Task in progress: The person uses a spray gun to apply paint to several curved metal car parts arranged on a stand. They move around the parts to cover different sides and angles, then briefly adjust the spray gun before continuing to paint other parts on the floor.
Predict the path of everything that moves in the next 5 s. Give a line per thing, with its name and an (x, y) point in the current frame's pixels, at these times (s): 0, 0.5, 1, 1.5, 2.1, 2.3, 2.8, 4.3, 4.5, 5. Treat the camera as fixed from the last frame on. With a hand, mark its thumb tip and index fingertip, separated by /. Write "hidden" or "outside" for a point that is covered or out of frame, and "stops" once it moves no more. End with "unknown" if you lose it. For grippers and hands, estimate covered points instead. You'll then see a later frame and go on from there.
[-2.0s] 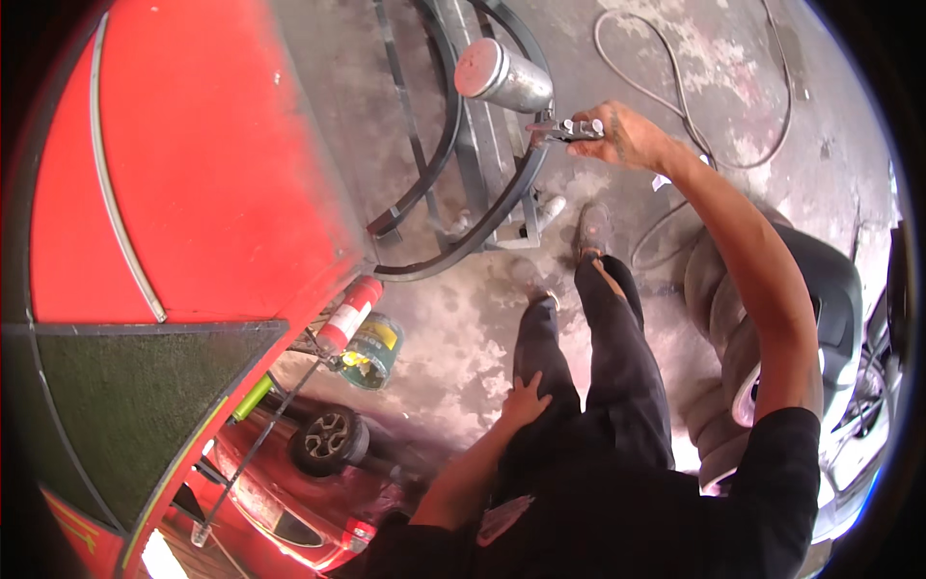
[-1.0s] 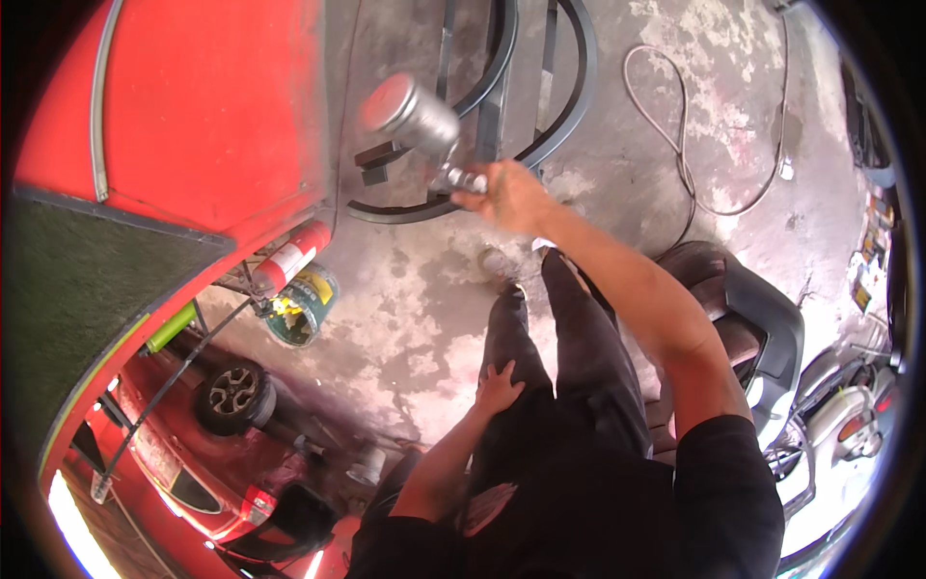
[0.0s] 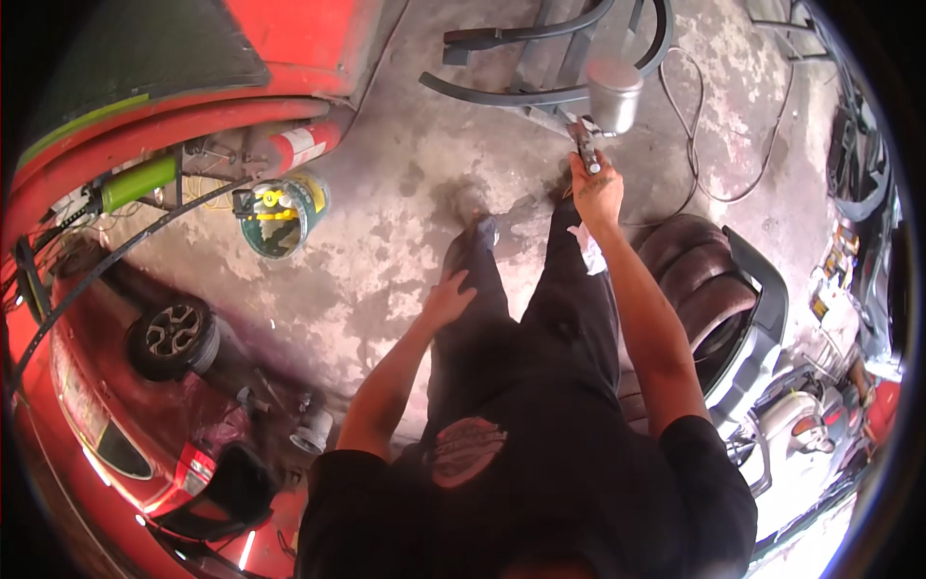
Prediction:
metal spray gun with paint cup: (605, 116) (455, 108) (651, 152) (508, 153) (561, 233) (562, 249) (475, 248) outside outside (324, 13)
long air hose with white rag tied on: (693, 159) (681, 175) (702, 198) (699, 193) (670, 153) (694, 175) (629, 181) (426, 3) outside (384, 4)
left hand: (475, 292)/(466, 270) (457, 308)/(449, 287) (462, 317)/(456, 299) (376, 284)/(373, 267) (316, 147)/(325, 130) (345, 98)/(357, 87) outside outside outside unknown
right hand: (571, 157)/(583, 151) (449, 167)/(465, 159) (602, 171)/(607, 180) (477, 212)/(487, 199) (508, 229)/(514, 230) (510, 242)/(512, 244) (424, 225)/(435, 233) outside outside outside/(336, 8)

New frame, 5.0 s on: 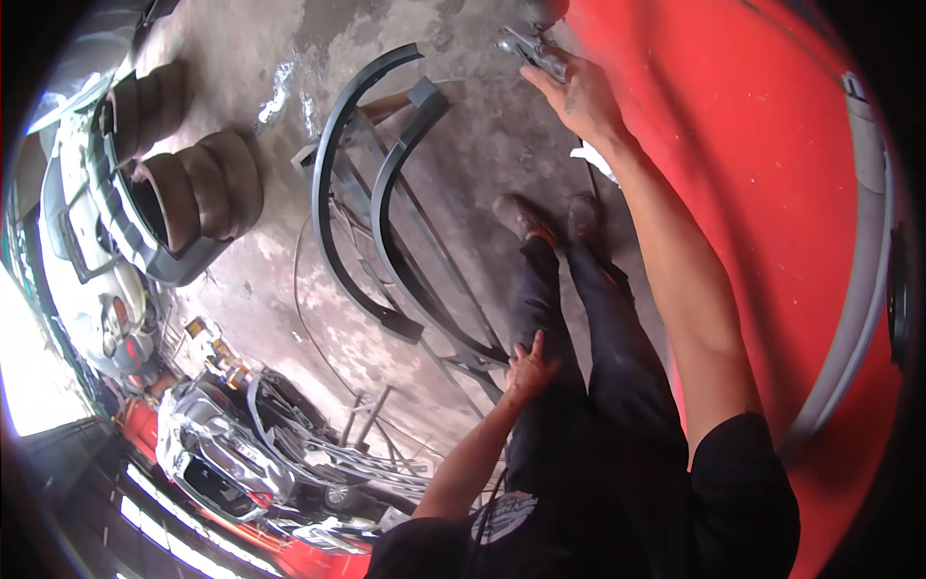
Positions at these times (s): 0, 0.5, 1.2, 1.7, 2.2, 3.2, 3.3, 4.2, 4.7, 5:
metal spray gun with paint cup: (532, 38) (565, 99) (565, 120) (474, 202) (470, 114) (354, 238) (356, 236) (411, 316) (375, 279) (415, 339)
long air hose with white rag tied on: (470, 80) (489, 99) (488, 126) (539, 174) (549, 193) (473, 198) (480, 207) (487, 222) (460, 249) (477, 247)
left hand: (560, 364)/(537, 329) (569, 371)/(552, 333) (582, 381)/(558, 348) (593, 388)/(571, 353) (594, 385)/(572, 351) (599, 379)/(577, 351) stops
right hand: (525, 71)/(533, 52) (559, 138)/(569, 121) (548, 168)/(555, 164) (503, 254)/(506, 238) (468, 167)/(478, 157) (393, 272)/(393, 256) (395, 270)/(394, 251) (449, 325)/(442, 307) (389, 295)/(394, 280) (454, 343)/(447, 328)

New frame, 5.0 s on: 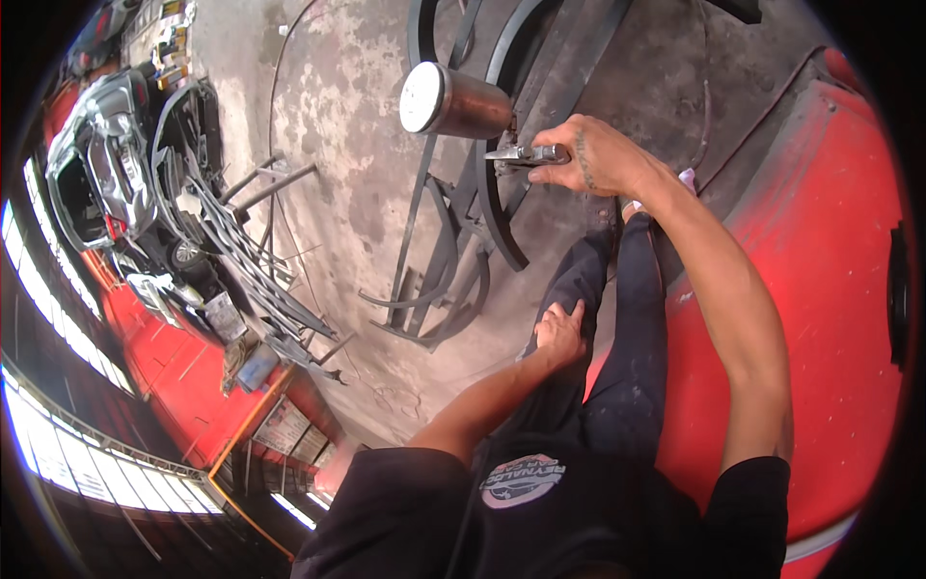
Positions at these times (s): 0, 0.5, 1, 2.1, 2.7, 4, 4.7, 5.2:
metal spray gun with paint cup: (485, 119) (573, 67) (638, 65) (545, 180) (540, 198) (802, 114) (798, 36) hidden
long air hose with white rag tied on: (706, 123) (717, 128) (752, 147) (720, 172) (716, 160) (755, 51) (750, 47) outside
right hand: (538, 172)/(540, 146) (581, 114)/(594, 97) (639, 138)/(648, 127) (583, 236)/(585, 213) (578, 247)/(585, 234) (754, 136)/(757, 139) (759, 64)/(757, 63) (742, 16)/(748, 17)

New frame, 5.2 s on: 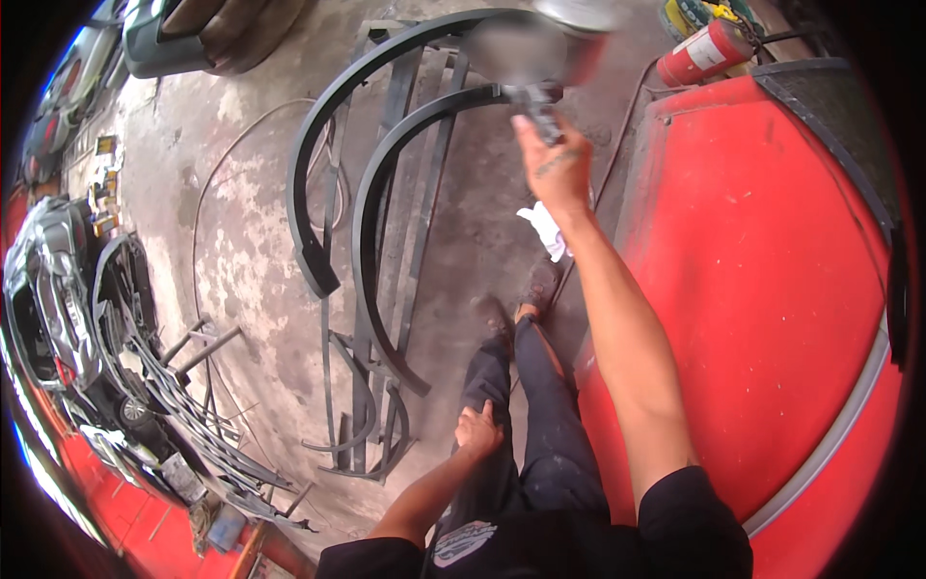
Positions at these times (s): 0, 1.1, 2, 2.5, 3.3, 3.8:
metal spray gun with paint cup: (553, 69) (368, 56) (608, 0) (268, 177) (283, 181) (332, 318)
long air hose with white rag tied on: (268, 113) (539, 152) (236, 130) (441, 175) (414, 253) (433, 254)
right hand: (519, 119)/(530, 112) (367, 115)/(390, 97) (570, 33)/(580, 51) (300, 219)/(308, 197) (294, 213)/(312, 184) (369, 352)/(365, 332)

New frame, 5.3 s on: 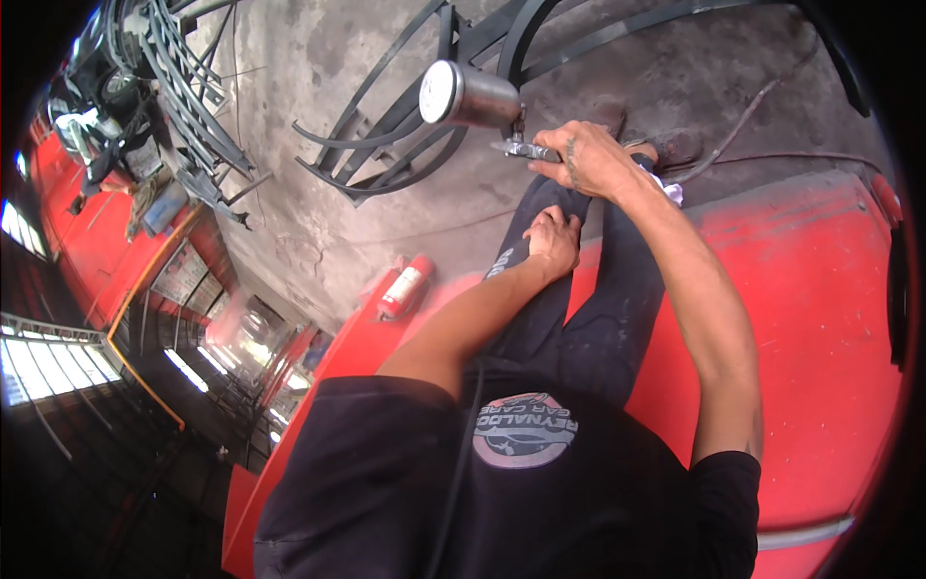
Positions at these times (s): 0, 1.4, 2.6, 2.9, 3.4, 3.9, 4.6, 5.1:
metal spray gun with paint cup: (495, 113) (779, 241) hidden hidden hidden hidden (120, 570) (234, 516)
long air hose with white rag tied on: (738, 127) (839, 156) hidden hidden hidden hidden hidden hidden
right hand: (539, 166)/(541, 146) (729, 252)/(742, 241) (851, 287)/(841, 273) (869, 267)/(868, 266) unknown

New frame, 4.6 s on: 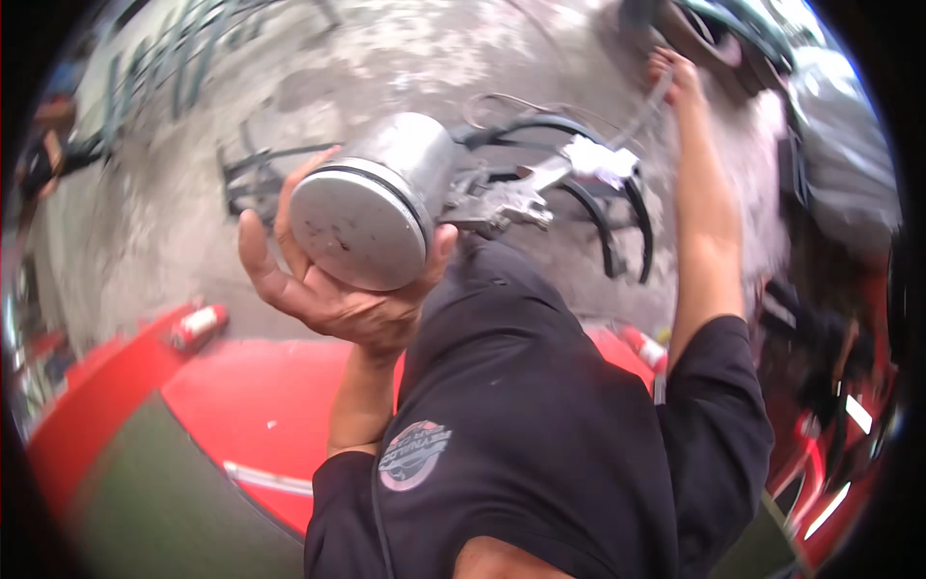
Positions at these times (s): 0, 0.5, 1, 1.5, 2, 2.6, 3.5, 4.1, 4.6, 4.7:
metal spray gun with paint cup: (420, 191) (139, 370) (91, 414) (75, 391) (64, 372) (41, 305) (27, 239) (35, 227) stops
long air hose with white rag tied on: (651, 98) (534, 47) (225, 86) (140, 130) (122, 163) (116, 181) (70, 211) (101, 213) (62, 240) (58, 238)
left hand: (466, 233)/(244, 212) (124, 409)/(82, 435) (70, 441)/(61, 451) (58, 408)/(49, 421) (49, 381)/(41, 390) (29, 310)/(21, 311) unknown
right hand: (658, 46)/(663, 54) outside outside (105, 91)/(107, 91) (102, 157)/(109, 151) (103, 178)/(105, 178) (61, 217)/(64, 216) (100, 241)/(103, 226) (65, 249)/(59, 243) (62, 248)/(56, 246)

